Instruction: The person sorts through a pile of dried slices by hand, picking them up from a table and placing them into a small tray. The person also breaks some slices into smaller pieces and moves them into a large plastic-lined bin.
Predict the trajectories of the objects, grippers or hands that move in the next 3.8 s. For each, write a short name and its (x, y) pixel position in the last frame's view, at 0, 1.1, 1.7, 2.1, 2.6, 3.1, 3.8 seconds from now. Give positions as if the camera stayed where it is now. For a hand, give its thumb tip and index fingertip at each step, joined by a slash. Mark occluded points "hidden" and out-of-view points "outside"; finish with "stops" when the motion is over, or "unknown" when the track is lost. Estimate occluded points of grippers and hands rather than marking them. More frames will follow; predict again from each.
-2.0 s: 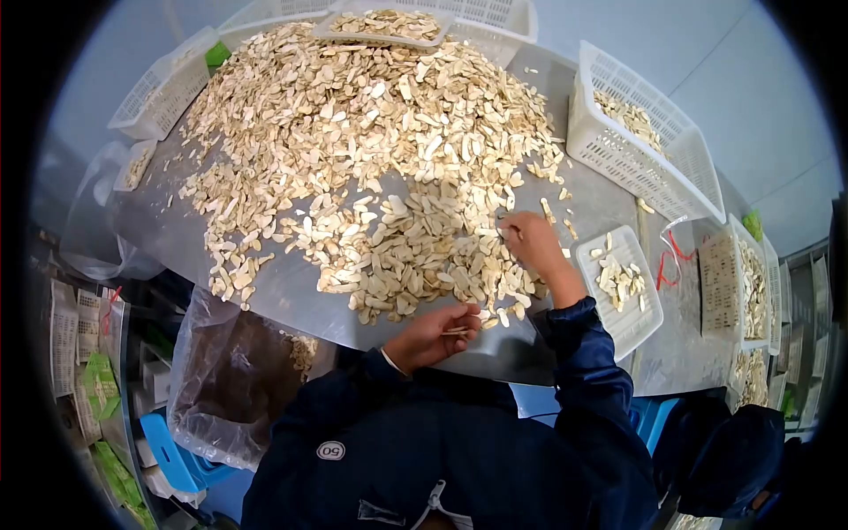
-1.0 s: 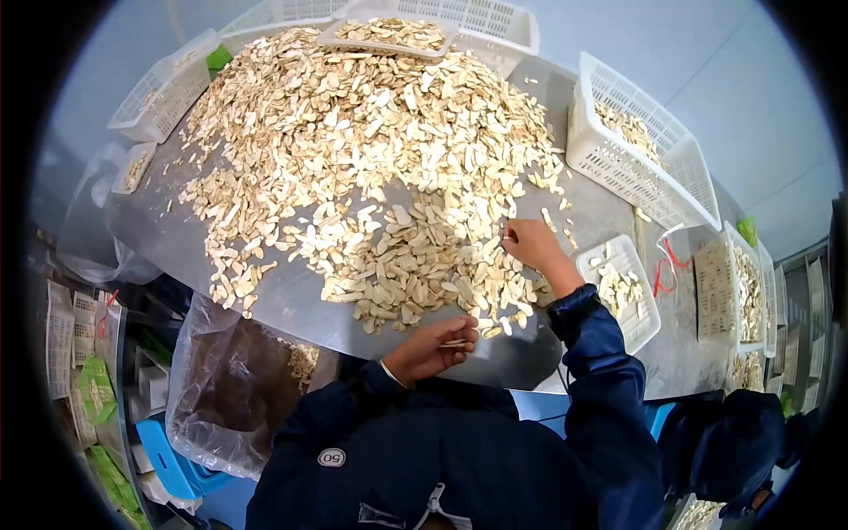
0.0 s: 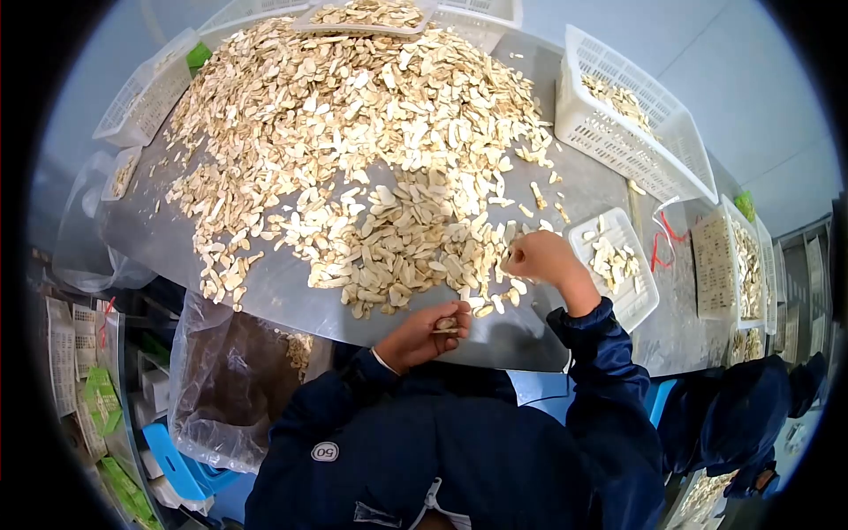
handful of dried slices: (445, 326) (451, 349) (441, 338) (443, 341) hidden hidden hidden
broad pale dried slice: hidden (480, 308) (463, 311) (455, 307) (454, 330) (454, 315) (451, 332)
left hand: (452, 304)/(467, 311) (462, 321)/(476, 340) (450, 317)/(462, 320) (456, 321)/(458, 331) (455, 321)/(459, 327) (453, 321)/(452, 333) (455, 325)/(451, 338)
right hand: (512, 264)/(522, 262) (496, 315)/(502, 312) (468, 305)/(476, 312) (463, 299)/(459, 292) (455, 315)/(451, 305) (457, 301)/(452, 292) (458, 314)/(453, 312)

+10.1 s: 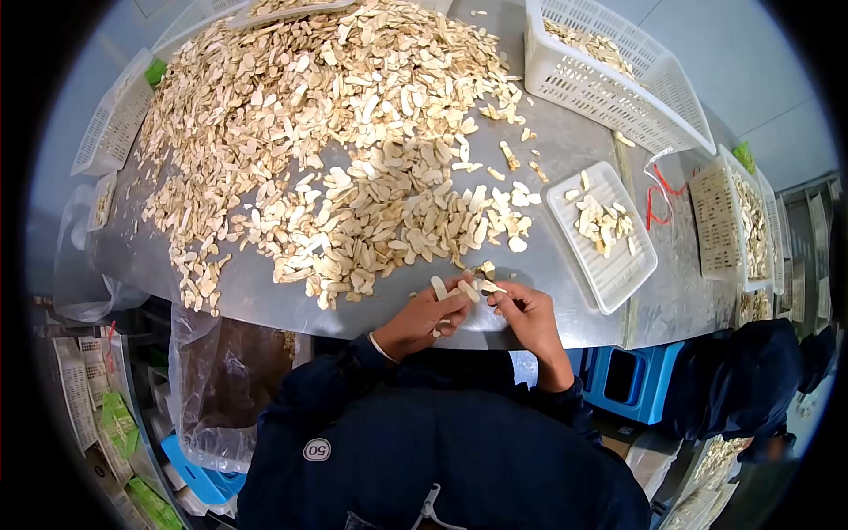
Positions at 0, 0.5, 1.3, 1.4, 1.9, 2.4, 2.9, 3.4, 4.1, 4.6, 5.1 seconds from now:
pale dried slice: (489, 286) (479, 293) (463, 293) (469, 290) (488, 277) hidden hidden hidden hidden hidden hidden
left hand: (464, 294)/(473, 282) (467, 297)/(472, 279) (462, 296)/(467, 298) (462, 297)/(470, 293) (450, 279)/(479, 296) (445, 280)/(474, 294) (438, 272)/(473, 286) (450, 285)/(474, 296) stops
right hand: (495, 298)/(491, 286) (488, 297)/(485, 287) (481, 300)/(481, 296) (484, 300)/(486, 295) (496, 290)/(493, 283) (476, 236)/(491, 241) (488, 267)/(488, 257) (519, 204)/(523, 192) (534, 222)/(528, 227) (518, 231)/(523, 219) (528, 242)/(537, 226)

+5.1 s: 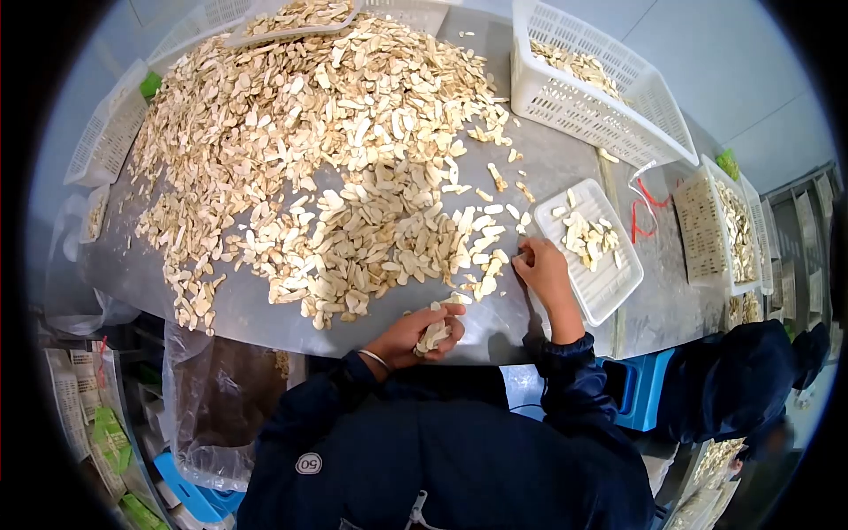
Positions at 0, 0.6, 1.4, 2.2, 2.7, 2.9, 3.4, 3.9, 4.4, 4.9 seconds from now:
small pale dried slice: hidden hidden hidden hidden (494, 243) (518, 229) (514, 245) (501, 248) (504, 251) (508, 253)
right hand: (517, 260)/(524, 245) (528, 263)/(537, 253) (524, 242)/(519, 231) (487, 234)/(494, 225) (497, 249)/(506, 243) (520, 236)/(519, 237) (497, 250)/(500, 245) (487, 253)/(489, 240) (466, 269)/(472, 256) (493, 253)/(493, 248)

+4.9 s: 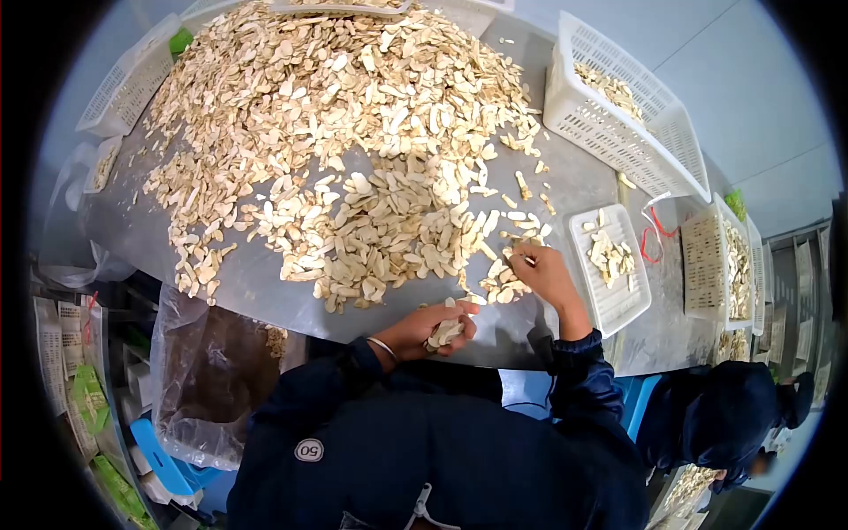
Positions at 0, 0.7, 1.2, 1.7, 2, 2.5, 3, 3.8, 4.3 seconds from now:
small pale dried slice: (529, 261) (466, 301) hidden hidden hidden hidden hidden hidden hidden
right hand: (515, 259)/(514, 253) (501, 253)/(462, 278) (504, 272)/(499, 261) (506, 270)/(499, 261) (512, 276)/(505, 267) (512, 268)/(511, 258) (496, 256)/(498, 241) (463, 277)/(469, 265) (458, 259)/(455, 232)

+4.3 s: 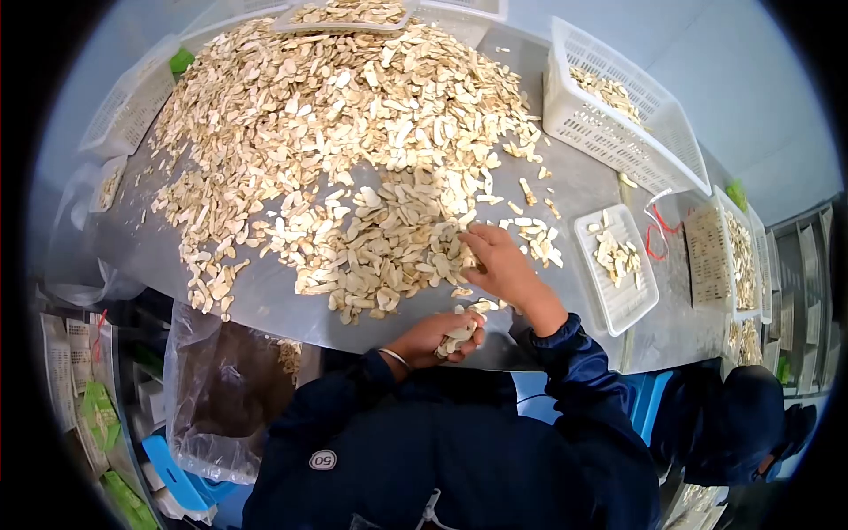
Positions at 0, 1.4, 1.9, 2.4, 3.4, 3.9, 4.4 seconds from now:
handful of dried slices: (456, 339) (455, 336) (452, 334) (455, 333) (470, 357) hidden hidden
narrow pale dried slice: hidden (503, 269) (475, 319) hidden hidden hidden hidden
left hand: (467, 316)/(483, 326) (465, 311)/(483, 320) (457, 297)/(484, 313) (462, 308)/(477, 321) (478, 323)/(488, 345) (539, 343)/(542, 367) (624, 427)/(620, 443)
right hand: (469, 266)/(465, 240) (501, 256)/(492, 256) (478, 301)/(468, 299) (529, 295)/(535, 279) (525, 388)/(524, 386) (547, 426)/(544, 420) (575, 471)/(571, 469)

